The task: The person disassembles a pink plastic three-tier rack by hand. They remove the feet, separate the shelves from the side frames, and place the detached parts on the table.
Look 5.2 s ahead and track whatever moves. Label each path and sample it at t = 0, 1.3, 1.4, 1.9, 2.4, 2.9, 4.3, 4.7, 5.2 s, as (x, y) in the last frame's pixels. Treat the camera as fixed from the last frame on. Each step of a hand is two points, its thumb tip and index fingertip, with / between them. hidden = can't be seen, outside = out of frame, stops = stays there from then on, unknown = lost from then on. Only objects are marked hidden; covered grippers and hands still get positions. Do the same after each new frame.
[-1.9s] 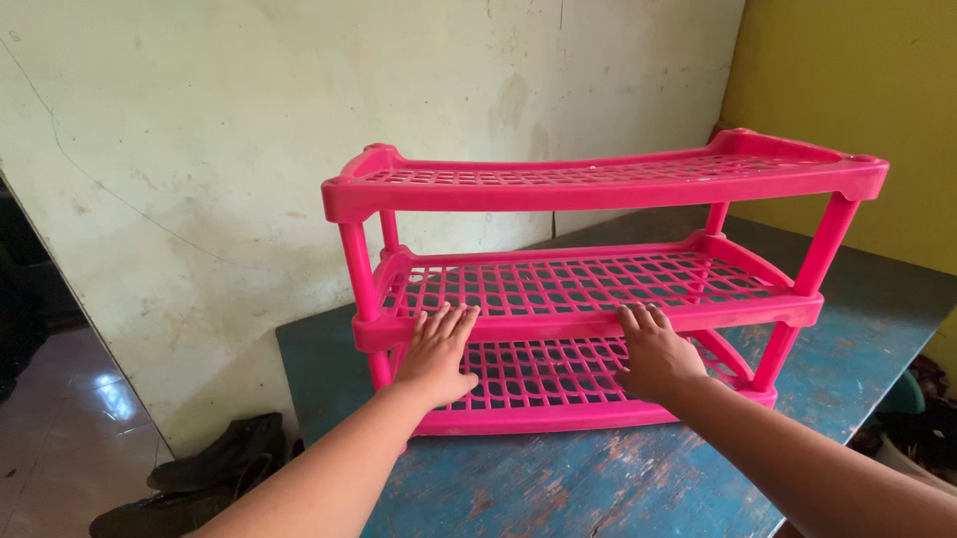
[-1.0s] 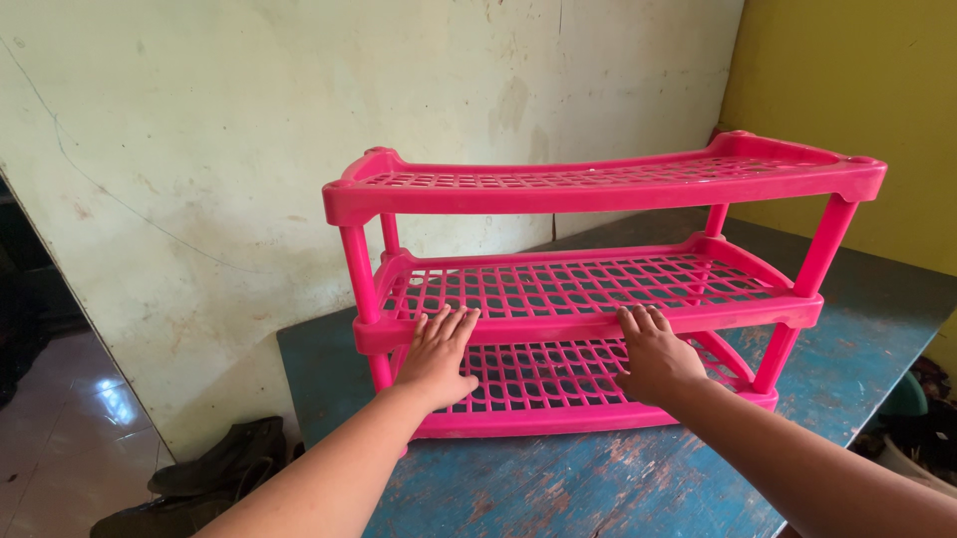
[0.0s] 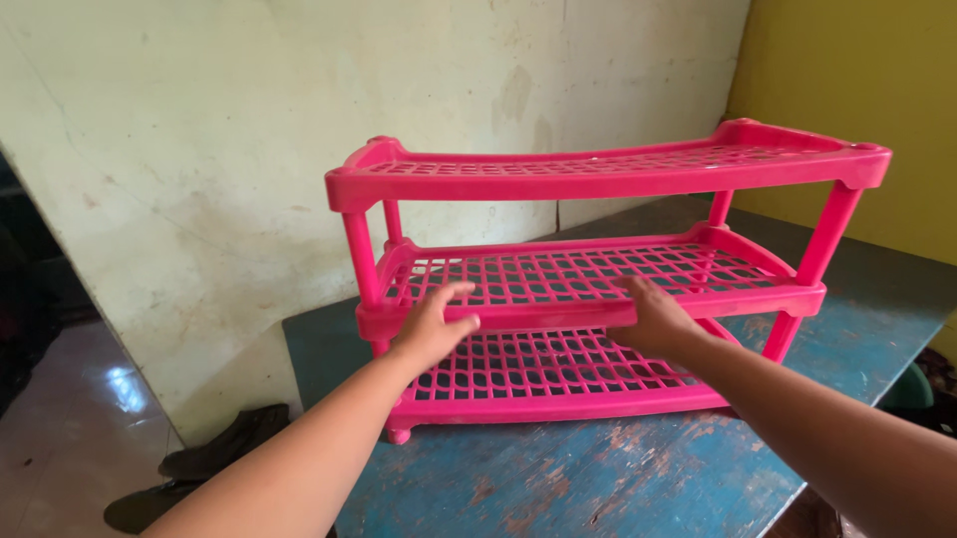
pink plastic three-tier rack: (586, 275) (586, 275) (586, 275) (586, 275) (605, 277) (623, 264) (632, 236) (636, 232) (644, 222)
left hand: (479, 318)/(473, 284) (514, 357)/(519, 310) (510, 360)/(519, 311) (576, 302)/(586, 284) (807, 227)/(830, 209) (791, 200)/(831, 126) (804, 166)/(851, 121) (784, 123)/(827, 92) (794, 220)/(772, 184)
right hand: (605, 336)/(616, 278) (655, 327)/(659, 295) (658, 327)/(665, 288) (785, 224)/(839, 197) (812, 205)/(831, 190) (805, 187)/(803, 182) (759, 222)/(763, 238) (748, 189)/(761, 210) (752, 160)/(760, 184)

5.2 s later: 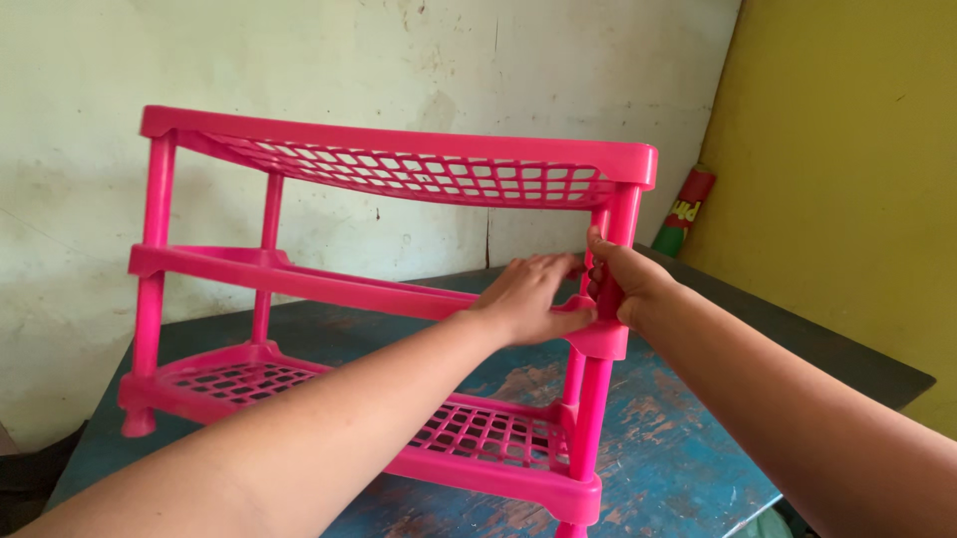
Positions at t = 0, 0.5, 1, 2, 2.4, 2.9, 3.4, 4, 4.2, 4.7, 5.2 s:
pink plastic three-tier rack: (386, 306) (411, 297) (390, 295) (418, 291) (428, 293) (443, 347) (443, 363) (437, 356) (430, 360) (422, 368) (419, 371)
left hand: (594, 315)/(581, 267) (606, 316)/(579, 263) (586, 207)/(603, 251) (598, 195)/(596, 258) (605, 213)/(589, 270) (614, 335)/(575, 371) (616, 420)/(570, 422) (619, 423)/(575, 430) (592, 441)/(564, 422) (546, 465)/(529, 434) (605, 443)/(557, 438)
right hand: (589, 231)/(598, 259) (582, 233)/(582, 246) (574, 198)/(603, 156) (566, 184)/(613, 164) (574, 201)/(615, 182) (598, 315)/(618, 313) (589, 347)/(614, 355) (587, 346)/(609, 343) (592, 366)/(602, 351) (602, 446)/(572, 382) (589, 426)/(581, 393)

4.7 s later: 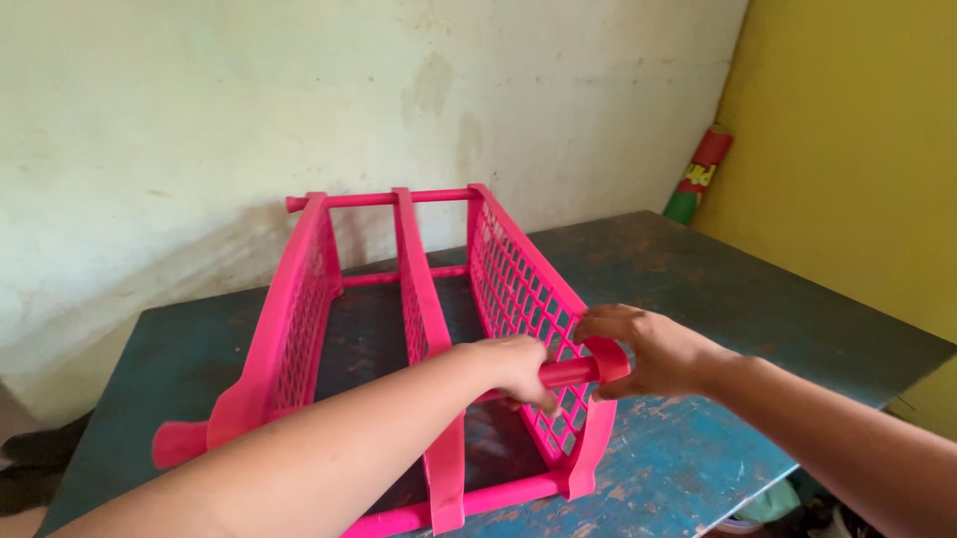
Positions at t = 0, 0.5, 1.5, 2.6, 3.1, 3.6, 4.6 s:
pink plastic three-tier rack: (426, 326) (426, 329) (442, 331) (467, 310) (471, 304) (495, 298) (500, 280)
left hand: (547, 417)/(531, 389) (605, 396)/(558, 393) (606, 364)/(590, 377) (626, 337)/(581, 357) (635, 330)/(586, 354) (597, 310)/(582, 309) (444, 405)/(403, 320)
right hand: (602, 399)/(574, 338) (589, 380)/(583, 349) (594, 393)/(596, 353) (617, 357)/(634, 319) (613, 348)/(593, 280) (648, 326)/(623, 287) (472, 399)/(466, 378)

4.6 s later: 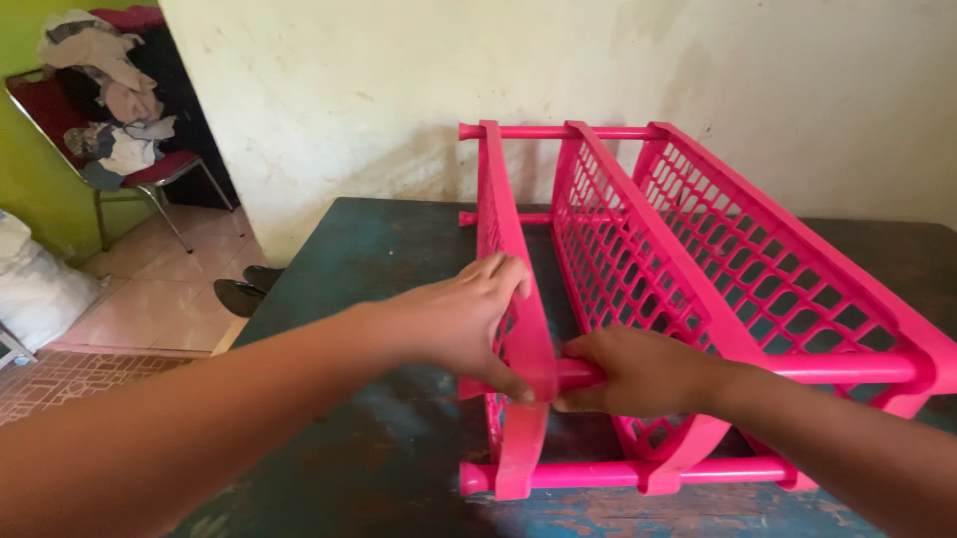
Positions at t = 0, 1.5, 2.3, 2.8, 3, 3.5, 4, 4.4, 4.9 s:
pink plastic three-tier rack: (650, 291) (629, 306) (582, 302) (551, 293) (544, 303) (528, 294) (510, 291) (527, 294) (504, 279)
pink plastic rack foot: (474, 386) hidden (522, 412) (497, 393) (500, 394) (504, 387) (501, 384) (524, 395) (518, 407)
left hand: (525, 406)/(521, 295) (576, 427)/(547, 423) (568, 472)/(563, 416) (534, 439)/(522, 425) (518, 437)/(528, 430) (520, 418)/(545, 402) (501, 409)/(528, 408) (523, 426)/(523, 386) (536, 415)/(521, 421)
right hand: (562, 409)/(568, 381) (636, 415)/(631, 391) (612, 416)/(612, 390) (581, 419)/(572, 371) (585, 412)/(572, 348) (598, 399)/(568, 406) (566, 368)/(546, 383) (510, 359)/(590, 354) (538, 370)/(596, 355)

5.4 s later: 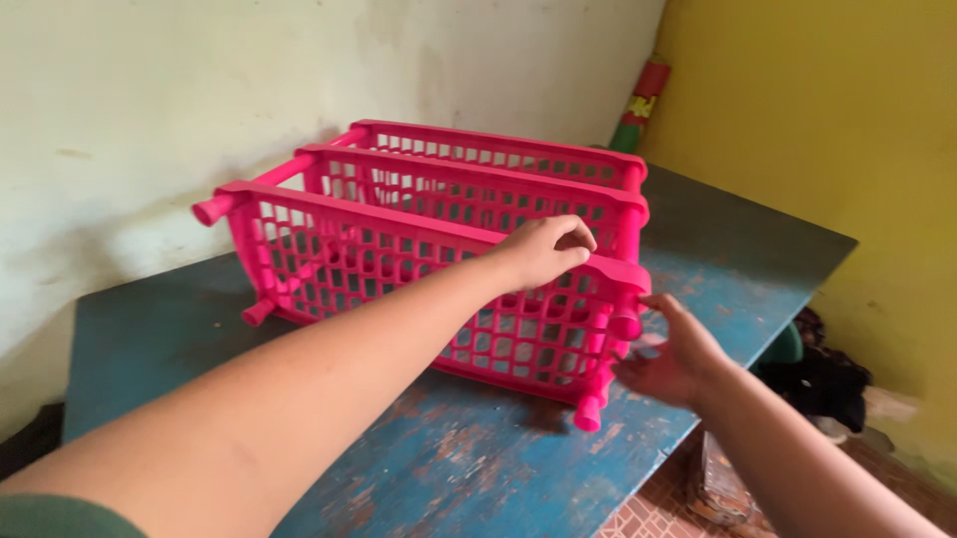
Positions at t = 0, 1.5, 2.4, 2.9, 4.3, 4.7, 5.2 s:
pink plastic rack foot: (625, 320) (668, 310) (667, 313) (696, 300) (641, 123) (642, 190) (638, 233)
left hand: (585, 254)/(588, 248) (689, 275)/(625, 269) (693, 272)/(626, 267) (674, 235)/(623, 254) (630, 174)/(621, 102) (595, 219)/(586, 157) (506, 236)/(476, 231)
right hand: (643, 298)/(633, 326) (670, 289)/(662, 290) (665, 299)/(651, 314) (693, 296)/(682, 288) (667, 108)/(629, 102) (644, 191)/(630, 188) (633, 243)/(633, 228)

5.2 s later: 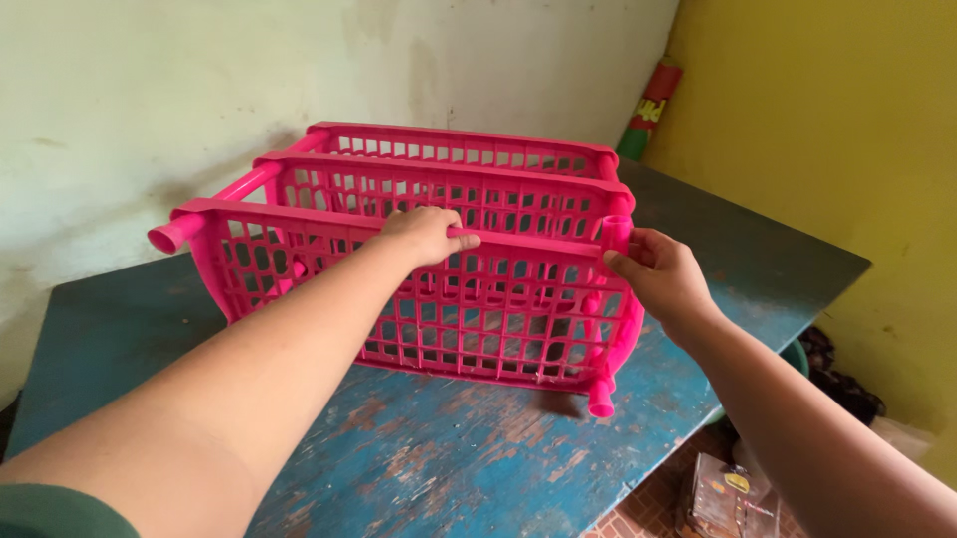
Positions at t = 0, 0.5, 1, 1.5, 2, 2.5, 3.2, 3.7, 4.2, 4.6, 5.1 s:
pink plastic three-tier rack: (419, 251) (368, 262) (371, 255) stops
pink plastic rack foot: (613, 247) (615, 199) (642, 254) (643, 321) (654, 309) (659, 302) stops
left hand: (480, 242)/(452, 236) (468, 239)/(436, 234) (522, 239)/(544, 242) (594, 334)/(616, 322) (611, 305)/(628, 286) (606, 279)/(620, 258) (595, 291)/(608, 269) (558, 288)/(571, 268) (452, 264)/(465, 242) (381, 276)/(395, 253) (495, 302)/(514, 285)
right hand: (608, 256)/(610, 240) (611, 207)/(603, 197) (635, 265)/(637, 257) (638, 337)/(637, 323) (647, 332)/(651, 315) (649, 292)/(660, 268) (653, 297)/(653, 275) (642, 277)/(637, 254) (591, 260)/(589, 243) (522, 267)/(518, 251) (605, 309)/(602, 300)

